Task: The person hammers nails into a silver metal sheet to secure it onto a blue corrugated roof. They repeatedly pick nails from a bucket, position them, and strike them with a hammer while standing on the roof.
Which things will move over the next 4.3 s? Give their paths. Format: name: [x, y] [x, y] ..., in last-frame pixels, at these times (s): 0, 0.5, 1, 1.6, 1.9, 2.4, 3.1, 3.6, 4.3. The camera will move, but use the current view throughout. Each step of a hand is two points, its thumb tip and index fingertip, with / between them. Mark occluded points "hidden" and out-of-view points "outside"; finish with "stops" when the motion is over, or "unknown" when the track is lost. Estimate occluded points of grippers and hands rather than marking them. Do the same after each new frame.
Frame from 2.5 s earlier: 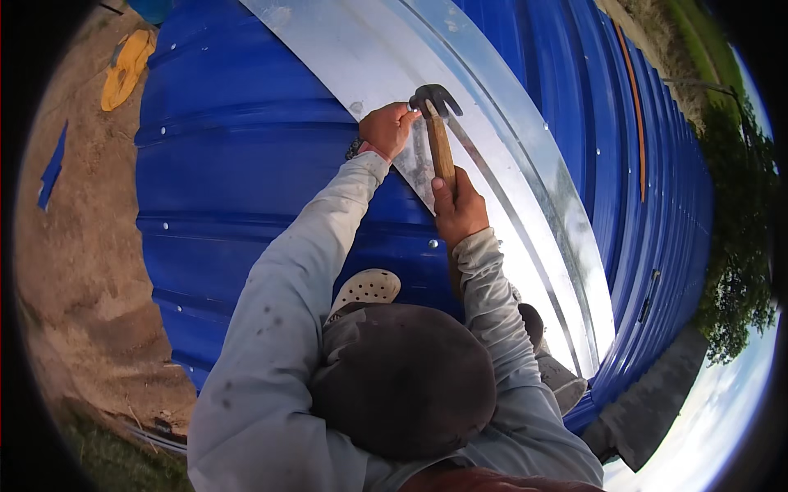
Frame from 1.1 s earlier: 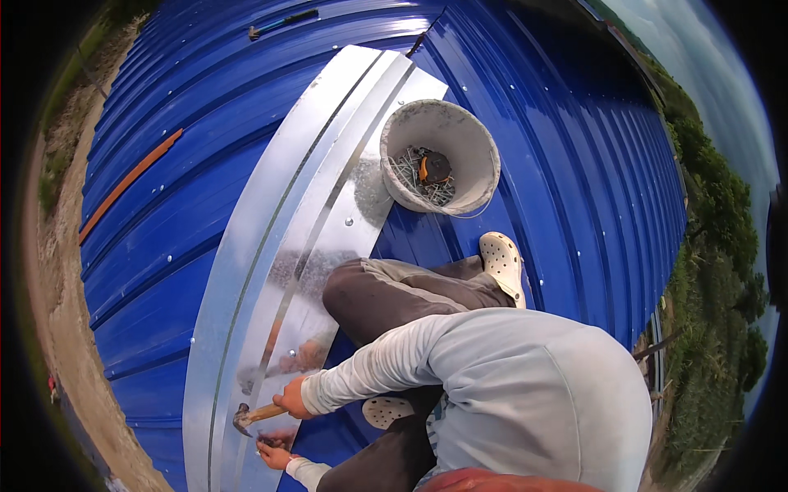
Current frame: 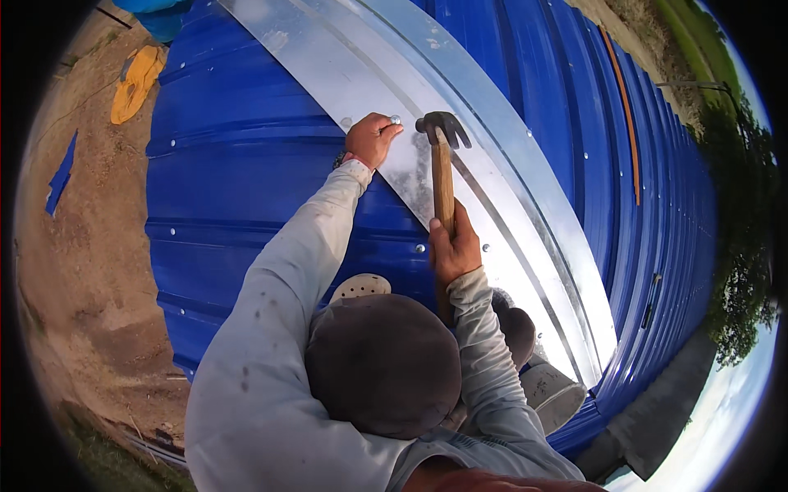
claw hammer with wooden handle: [443, 191] [434, 166] [437, 166] [442, 171] [445, 171] [431, 176] [474, 150] [461, 157] [439, 154]
left hand: [401, 128]/[394, 126] [409, 122]/[400, 124] [403, 121]/[394, 123] [404, 130]/[399, 117] [365, 114]/[365, 103] [366, 113]/[368, 105] [357, 108]/[361, 100] stops
right hand: [436, 222]/[444, 203] [431, 188]/[442, 172] [434, 184]/[437, 181] [438, 200]/[446, 185] [440, 204]/[450, 186] [433, 191]/[429, 195] [460, 207]/[452, 183] [447, 196]/[446, 191] [425, 183]/[433, 186]

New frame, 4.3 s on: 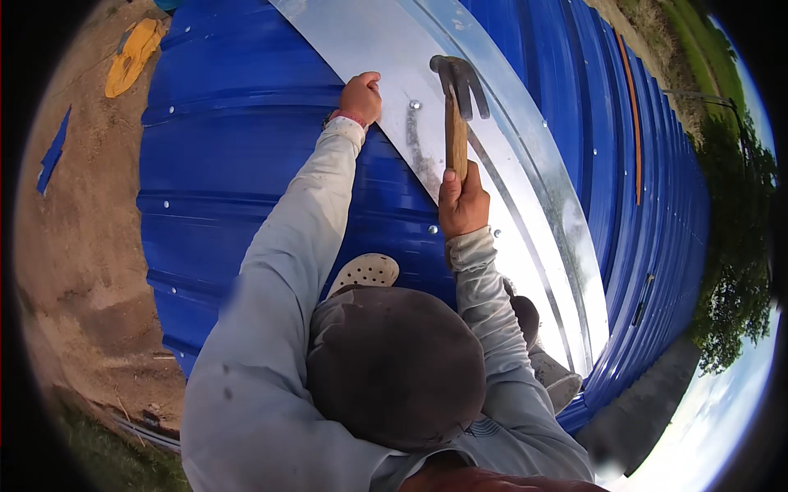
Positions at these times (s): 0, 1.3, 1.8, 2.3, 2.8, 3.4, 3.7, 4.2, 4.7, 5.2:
claw hammer with wooden handle: [457, 141] [411, 168] [395, 178] [356, 209] [382, 242] [196, 361] [190, 377] [261, 485] [289, 233] outside
white plastic bucket of nails: [555, 381] [555, 381] [555, 381] [537, 396] [543, 400] [533, 396] [620, 356] [654, 226] [642, 63] outside
left hand: [372, 91]/[376, 84] [350, 134]/[349, 120] [390, 193]/[397, 171] [359, 165]/[359, 164] [397, 187]/[397, 186] [178, 279]/[178, 285] [159, 300]/[163, 312] [135, 250]/[148, 253] [198, 128]/[206, 126] outside
right hand: [442, 170]/[447, 173] [410, 196]/[429, 186] [400, 214]/[418, 207] [570, 378]/[576, 392] [542, 384]/[544, 382] [521, 407]/[529, 401] [600, 397]/[606, 382] [649, 292]/[650, 272] [670, 119]/[664, 101] outside

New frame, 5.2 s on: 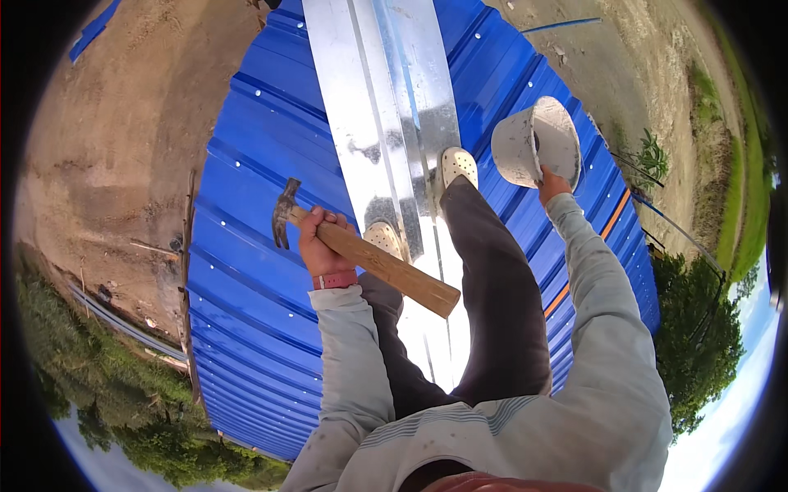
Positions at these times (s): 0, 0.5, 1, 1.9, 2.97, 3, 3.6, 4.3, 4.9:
claw hammer with wooden handle: [357, 250] [292, 227] [344, 138] [434, 105] [427, 123] [427, 123] [418, 129] [414, 139] [408, 145]
white plastic bucket of nails: [537, 148] [516, 90] [517, 80] stops
silver roofing nail: hidden hidden hidden [345, 139] [355, 139] [356, 139] [358, 139] [359, 140] [365, 141]
left hand: [315, 207]/[317, 210] [261, 192]/[260, 191] [339, 105]/[333, 108] [351, 141]/[351, 138] [361, 143]/[359, 139] [361, 143]/[358, 139] [363, 143]/[360, 140] stops
right hand: [535, 178]/[539, 164] [510, 130]/[506, 122] [422, 115]/[410, 95] [432, 125]/[427, 111] [428, 136]/[422, 118] [429, 136]/[423, 119] [423, 146]/[419, 131] [423, 153]/[415, 140] [417, 159]/[418, 146]

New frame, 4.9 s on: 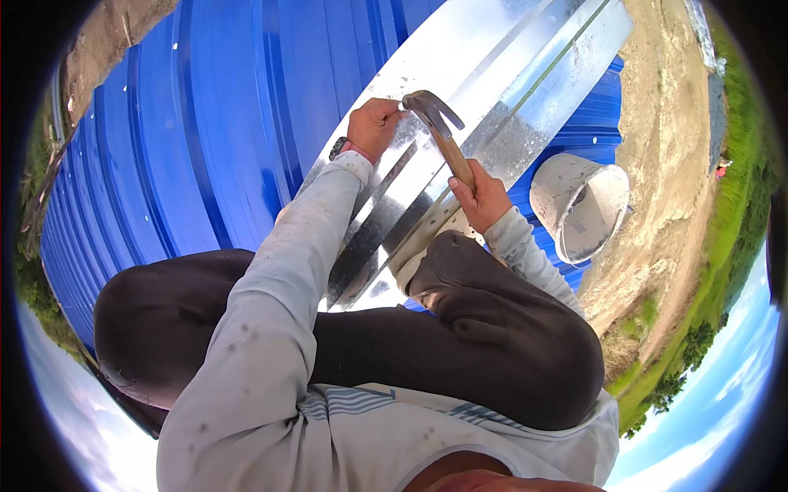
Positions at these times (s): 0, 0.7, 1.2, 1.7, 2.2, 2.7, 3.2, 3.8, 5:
claw hammer with wooden handle: [454, 157] [467, 164] [487, 170] [493, 181] [454, 171] [446, 148] [479, 147] [447, 151] [442, 149]
left hand: [402, 113]/[406, 105] [398, 117]/[404, 113] [396, 116]/[402, 113] [397, 113]/[402, 108] [400, 117]/[404, 111] [377, 105]/[382, 100] [346, 87]/[345, 85] [346, 81]/[345, 79] [338, 81]/[340, 81]
right hand: [452, 182]/[460, 169] [463, 193]/[468, 178] [478, 207]/[479, 180] [477, 210]/[478, 185] [449, 188]/[456, 174] [445, 170]/[454, 167] [473, 165]/[473, 175] [447, 162]/[461, 170] [448, 162]/[460, 173]

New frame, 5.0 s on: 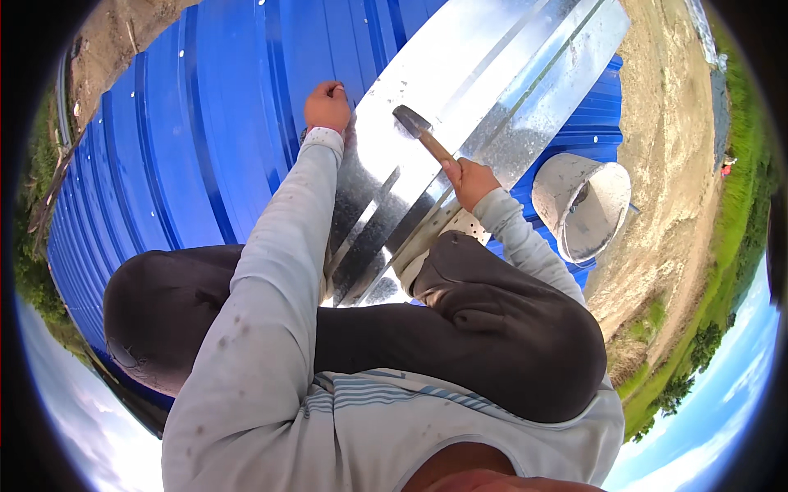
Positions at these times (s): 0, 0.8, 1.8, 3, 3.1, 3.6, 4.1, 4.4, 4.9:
claw hammer with wooden handle: [438, 151] [435, 158] [532, 195] [532, 195] [532, 195] [484, 185] [478, 187] [474, 187] [484, 206]
silver roofing nail: hidden hidden hidden [471, 158] [460, 151] [177, 114] [288, 106] [391, 117] [454, 14]
left hand: [339, 89]/[341, 89] [352, 83]/[350, 84] [187, 135]/[186, 130] [448, 174]/[465, 137] [463, 170]/[468, 148] [182, 128]/[189, 125] [264, 194]/[267, 188] [384, 129]/[401, 120] [454, 25]/[457, 24]
right hand: [447, 164]/[460, 175] [434, 170]/[451, 172] [543, 194]/[543, 189] [478, 164]/[469, 158] [468, 159]/[458, 153] [472, 190]/[501, 183] [466, 197]/[491, 192] [463, 197]/[487, 194] [476, 219]/[488, 212]

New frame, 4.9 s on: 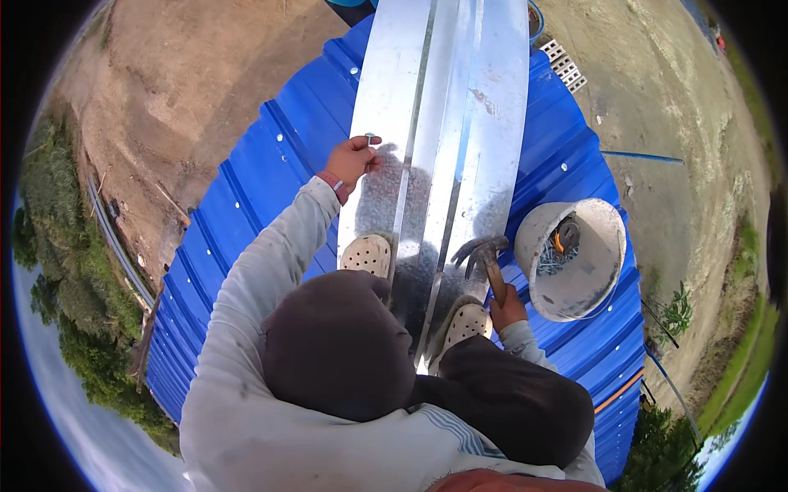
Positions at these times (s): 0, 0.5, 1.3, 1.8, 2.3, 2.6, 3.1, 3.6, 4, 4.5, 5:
claw hammer with wooden handle: [497, 283] [511, 239] [471, 188] [502, 116] [644, 333] [626, 345] [620, 333] [622, 342] [625, 335] [620, 330] [627, 338]
silver roofing nail: [371, 138] [373, 105] [371, 102] hidden hidden hidden hidden hidden hidden hidden hidden
left hand: [375, 149]/[380, 143] [380, 108]/[380, 103] [381, 105]/[382, 102] [458, 131]/[466, 131] [551, 260]/[552, 258] [513, 233]/[515, 228] [499, 245]/[508, 234] [524, 250]/[525, 242] [550, 267]/[545, 260] [522, 247]/[529, 238] [546, 244]/[548, 234]
right hand: [490, 301]/[503, 287] [501, 256]/[501, 229] [457, 198]/[460, 181] [478, 123]/[493, 115] [675, 337]/[669, 325] [682, 339]/[672, 328] [675, 331]/[659, 313] [680, 349]/[668, 328] [680, 339]/[665, 329] [679, 334]/[665, 314] [681, 339]/[669, 320]

